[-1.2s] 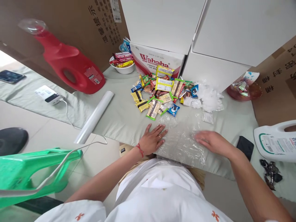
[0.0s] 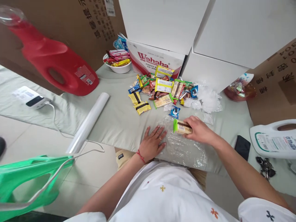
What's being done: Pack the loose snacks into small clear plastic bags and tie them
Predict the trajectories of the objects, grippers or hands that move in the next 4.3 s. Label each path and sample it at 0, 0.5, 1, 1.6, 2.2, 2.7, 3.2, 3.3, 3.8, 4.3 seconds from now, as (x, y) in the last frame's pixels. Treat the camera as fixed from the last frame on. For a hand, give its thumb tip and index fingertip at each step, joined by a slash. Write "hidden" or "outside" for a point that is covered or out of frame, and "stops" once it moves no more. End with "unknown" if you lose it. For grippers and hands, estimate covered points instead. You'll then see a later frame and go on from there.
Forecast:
clear plastic wrap sheet: (185, 143) (185, 143) (188, 132) (183, 130) (185, 138) (184, 138) (194, 139) (196, 138) (197, 141) (200, 141)
green-edged cracker packet: (183, 127) (182, 137) (182, 137) (186, 137) (180, 137) (178, 136) (185, 136) stops
left hand: (165, 143)/(168, 132) (158, 158)/(169, 150) (160, 142)/(161, 144) (179, 144)/(186, 141) (169, 140)/(174, 142) (165, 138)/(165, 138) (181, 136)/(184, 137) stops
right hand: (183, 134)/(182, 124) (199, 167)/(193, 154) (204, 142)/(199, 143) (184, 118)/(184, 110) (190, 143)/(179, 141) (189, 143)/(178, 143) (204, 139)/(197, 136) (209, 130)/(203, 128) (205, 132)/(202, 133) (211, 140)/(209, 138)

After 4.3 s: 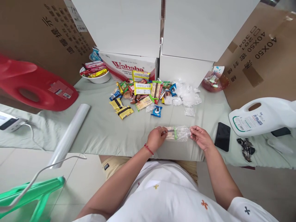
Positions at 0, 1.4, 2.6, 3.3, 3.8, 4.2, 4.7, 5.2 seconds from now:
clear plastic wrap sheet: (177, 133) (174, 133) (167, 129) (161, 133) (160, 133) (170, 134) (198, 105) (222, 80)
green-edged cracker packet: (170, 133) (170, 133) (167, 130) (161, 133) (160, 132) (170, 134) (198, 106) (223, 80)
left hand: (165, 134)/(168, 133) (165, 134)/(167, 134) (163, 137)/(168, 129) (161, 140)/(161, 122) (157, 131)/(160, 126) (169, 132)/(170, 132) (149, 140)/(144, 143) (147, 141)/(138, 148)
right hand: (190, 131)/(191, 130) (179, 131)/(180, 129) (162, 143)/(161, 133) (164, 142)/(159, 132) (163, 129)/(162, 132) (174, 136)/(173, 133) unknown

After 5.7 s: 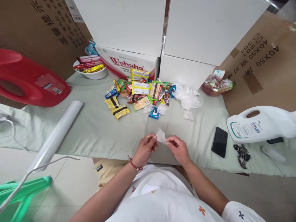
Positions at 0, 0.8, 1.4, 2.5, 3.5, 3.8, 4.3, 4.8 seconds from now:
clear plastic wrap sheet: (161, 136) (167, 142) (170, 142) (165, 136) (150, 130) (151, 133) (153, 133) (154, 135)
left hand: (159, 136)/(156, 140) (160, 149)/(155, 136) (164, 145)/(164, 149) (151, 134)/(155, 131) (132, 125)/(135, 126) (138, 125)/(142, 124) (135, 125)/(138, 125) (140, 125)/(144, 126)
right hand: (167, 142)/(166, 143) (170, 135)/(173, 137) (171, 143)/(171, 138) (166, 141)/(168, 143) (177, 139)/(178, 140) (170, 132)/(171, 129) (172, 142)/(173, 141) (166, 132)/(166, 126)

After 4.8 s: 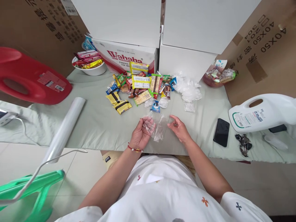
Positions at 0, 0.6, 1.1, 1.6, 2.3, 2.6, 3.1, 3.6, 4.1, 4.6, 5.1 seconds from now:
clear plastic wrap sheet: (156, 127) (160, 130) (163, 131) (170, 130) (170, 124) (162, 122) (157, 131) (163, 133) (163, 133) (166, 135) (166, 135)
small blue snack packet: (155, 107) (155, 107) (155, 107) (155, 107) (155, 107) (155, 107) (155, 107) (155, 107) (155, 107) (154, 108) (123, 100)
left hand: (142, 118)/(146, 118) (133, 114)/(136, 113) (147, 115)/(152, 115) (141, 114)/(147, 113) (154, 105)/(153, 112) (134, 104)/(136, 111) (136, 125)/(131, 117) (142, 114)/(141, 122) (133, 120)/(129, 115) (146, 132)/(150, 124) (145, 132)/(149, 124)
right hand: (168, 124)/(168, 119) (188, 146)/(188, 147) (171, 120)/(165, 119) (173, 120)/(173, 123) (176, 118)/(175, 121) (179, 137)/(171, 137) (177, 144)/(170, 145) (188, 149)/(183, 149) (175, 131)/(171, 126) (156, 108)/(151, 109) (125, 105)/(123, 98)

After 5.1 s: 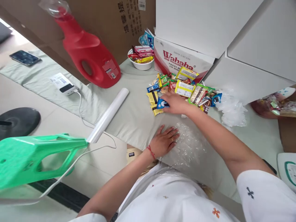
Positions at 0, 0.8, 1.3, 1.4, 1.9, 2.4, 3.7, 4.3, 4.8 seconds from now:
clear plastic wrap sheet: (184, 148) (184, 148) (180, 145) (180, 145) (180, 154) (183, 150) (185, 152) (184, 151) (178, 147)
small blue snack packet: (163, 103) (191, 144) (193, 147) (193, 147) (191, 148) (188, 146) (194, 152) (191, 153) (186, 151)
yellow and black snack packet: (157, 110) (183, 143) (183, 145) (183, 145) (183, 145) (180, 150) hidden hidden (178, 144)
left hand: (175, 143)/(180, 135) (174, 140)/(178, 132) (182, 126)/(187, 117) (182, 124)/(186, 121) (178, 149)/(179, 150) (185, 162)/(187, 145) (182, 155)/(187, 161) (180, 155)/(186, 161) (180, 160)/(180, 151)
right hand: (165, 109)/(163, 100) (189, 150)/(188, 139) (195, 131)/(192, 120) (195, 131)/(192, 125) (203, 158)/(200, 163) (199, 181)/(198, 171) (200, 163)/(195, 140) (193, 145)/(191, 147) (192, 146)/(190, 149)

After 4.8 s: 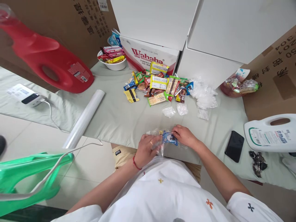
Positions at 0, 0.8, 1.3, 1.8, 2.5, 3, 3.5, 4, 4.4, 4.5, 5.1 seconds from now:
clear plastic wrap sheet: (166, 139) (173, 137) (173, 137) (164, 136) (160, 143) (166, 139) (169, 139) (166, 138) (167, 139) (168, 140) hidden
small blue snack packet: (170, 138) (172, 138) (172, 138) (168, 138) (162, 139) (166, 137) (165, 137) (165, 137) (165, 139) (166, 139) hidden
left hand: (160, 145)/(161, 138) (168, 142)/(174, 133) (167, 142)/(172, 133) (167, 142)/(171, 135) (157, 146)/(153, 148) (164, 139)/(168, 129) (166, 134)/(168, 125) (165, 143)/(167, 131) (163, 143)/(169, 131) (163, 144)/(169, 131) (149, 139)/(156, 135)
right hand: (173, 132)/(172, 135) (180, 127)/(180, 129) (181, 131)/(181, 133) (169, 137)/(165, 136) (163, 147)/(159, 136) (168, 149)/(164, 138) (171, 140)/(167, 132) (167, 143)/(165, 131) (169, 144)/(169, 135) (169, 145)/(170, 136) unknown

